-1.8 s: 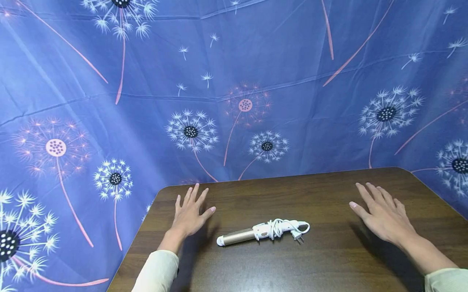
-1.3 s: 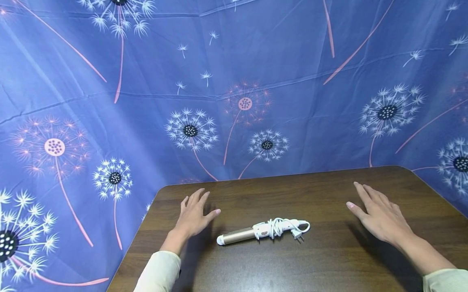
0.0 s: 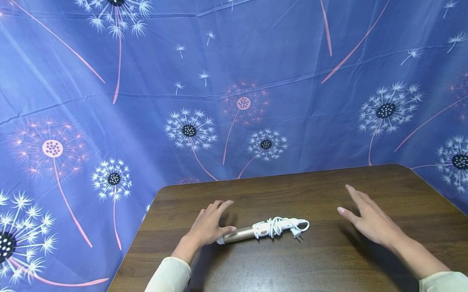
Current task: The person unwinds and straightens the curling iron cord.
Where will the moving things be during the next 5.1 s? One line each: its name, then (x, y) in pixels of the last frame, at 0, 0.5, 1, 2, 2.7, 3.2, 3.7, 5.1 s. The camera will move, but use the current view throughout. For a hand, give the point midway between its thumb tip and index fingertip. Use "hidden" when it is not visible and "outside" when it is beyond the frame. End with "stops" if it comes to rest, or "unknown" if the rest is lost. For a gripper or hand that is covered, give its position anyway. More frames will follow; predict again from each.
white and gold curling iron with cord: (261, 230) (261, 230) (261, 230) (262, 229) (261, 228) (261, 228) (261, 226) (263, 214)
left hand: (239, 216) (245, 219) (248, 226) (253, 234) (254, 235) (253, 234) (251, 232) (251, 219)
right hand: (350, 196) (349, 197) (347, 198) (344, 198) (344, 198) (343, 198) (344, 198) (337, 197)

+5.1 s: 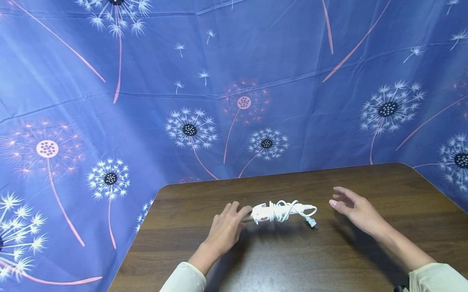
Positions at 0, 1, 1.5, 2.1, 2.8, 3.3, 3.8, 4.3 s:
white and gold curling iron with cord: (263, 213) (266, 208) (268, 209) (269, 209) (268, 209) (265, 210) (257, 202) (251, 195)
left hand: (252, 218) (254, 213) (256, 215) (258, 215) (256, 214) (253, 215) (247, 210) (241, 206)
right hand: (338, 196) (334, 193) (329, 198) (317, 206) (316, 211) (322, 196) (330, 189) (340, 192)

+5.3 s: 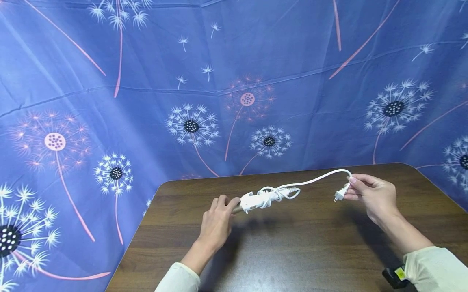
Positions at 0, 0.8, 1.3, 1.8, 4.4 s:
white and gold curling iron with cord: (252, 202) (245, 193) (243, 203) (228, 198) (225, 190)
left hand: (240, 209) (234, 205) (230, 210) (217, 209) (215, 204)
right hand: (355, 179) (366, 185) (378, 174) (396, 177) (385, 210)

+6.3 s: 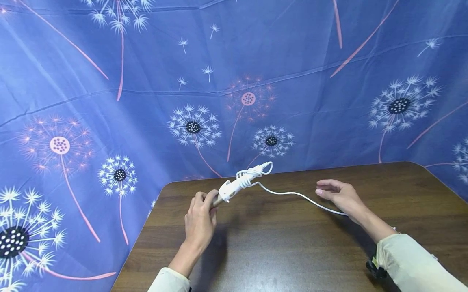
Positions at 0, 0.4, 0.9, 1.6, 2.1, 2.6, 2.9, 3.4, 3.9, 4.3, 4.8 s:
white and gold curling iron with cord: (230, 189) (233, 188) (235, 189) (239, 189) (241, 189) (241, 189) (241, 189) (239, 189) (240, 193) (235, 195) (225, 192)
left hand: (221, 201) (223, 201) (225, 202) (228, 202) (231, 202) (231, 202) (231, 202) (229, 201) (229, 206) (224, 207) (216, 205)
right hand: (323, 188) (312, 186) (300, 186) (286, 183) (278, 187) (270, 196) (268, 198) (273, 189) (286, 175) (295, 162) (308, 158)

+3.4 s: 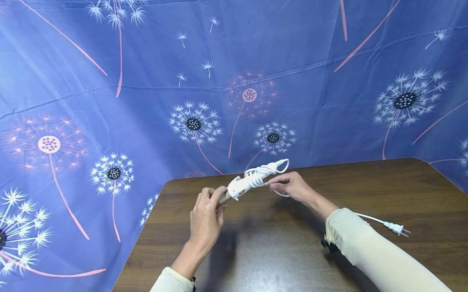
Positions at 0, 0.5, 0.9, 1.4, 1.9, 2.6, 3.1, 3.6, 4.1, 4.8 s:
white and gold curling iron with cord: (240, 187) (241, 191) (236, 192) (226, 190) (222, 190) (218, 194) (209, 191) stops
left hand: (230, 199) (230, 204) (225, 205) (217, 203) (212, 204) (207, 208) (201, 206) stops
right hand: (275, 187) (288, 173) (297, 159) (311, 155) (321, 153) (336, 145) (340, 147) (346, 151) (344, 160) (336, 168)

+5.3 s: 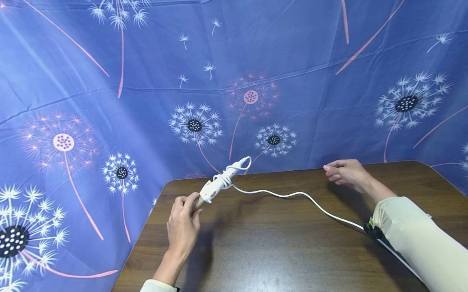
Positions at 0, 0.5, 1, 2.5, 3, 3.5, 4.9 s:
white and gold curling iron with cord: (212, 189) (212, 189) (216, 187) (227, 184) (230, 184) stops
left hand: (203, 205) (204, 204) (207, 202) (218, 198) (221, 198) stops
right hand: (331, 169) (317, 166) (303, 168) (271, 176) (261, 182) (254, 185) (258, 176)

